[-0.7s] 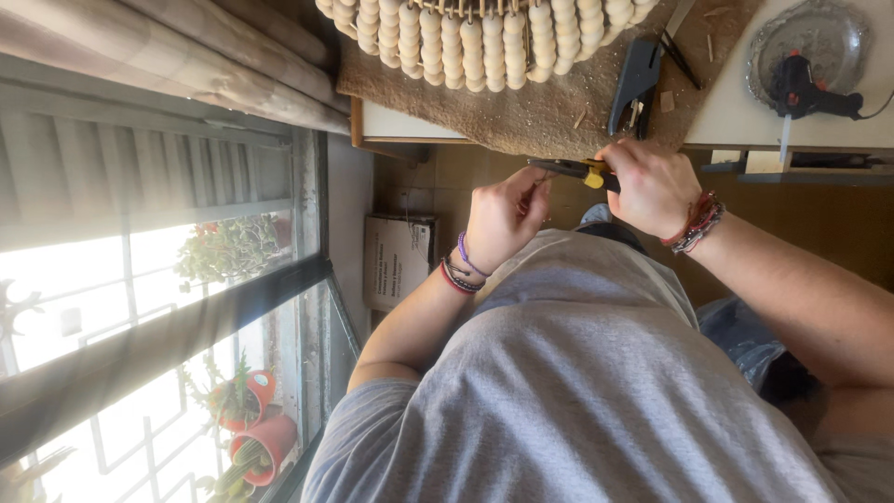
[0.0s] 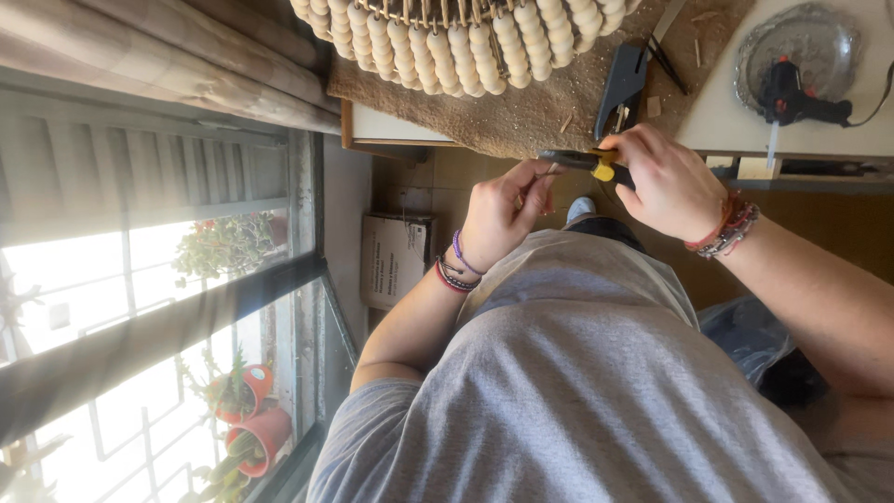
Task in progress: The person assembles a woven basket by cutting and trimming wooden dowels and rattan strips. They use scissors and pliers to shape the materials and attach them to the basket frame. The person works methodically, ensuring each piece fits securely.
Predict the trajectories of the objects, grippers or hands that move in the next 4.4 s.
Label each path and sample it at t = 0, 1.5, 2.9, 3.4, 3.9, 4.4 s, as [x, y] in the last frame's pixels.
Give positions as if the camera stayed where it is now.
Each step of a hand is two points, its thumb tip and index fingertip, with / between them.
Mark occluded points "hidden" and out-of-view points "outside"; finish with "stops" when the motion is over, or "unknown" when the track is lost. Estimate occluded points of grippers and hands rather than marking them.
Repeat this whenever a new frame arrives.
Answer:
yellow and black pliers: [598, 163] [643, 87] outside outside outside outside
short wooden dowel piece: [550, 172] hidden outside outside outside outside
left hand: [545, 179]/[560, 173] [608, 95]/[613, 110] outside outside outside outside
right hand: [626, 185]/[613, 153] [675, 84]/[654, 68] outside outside unknown

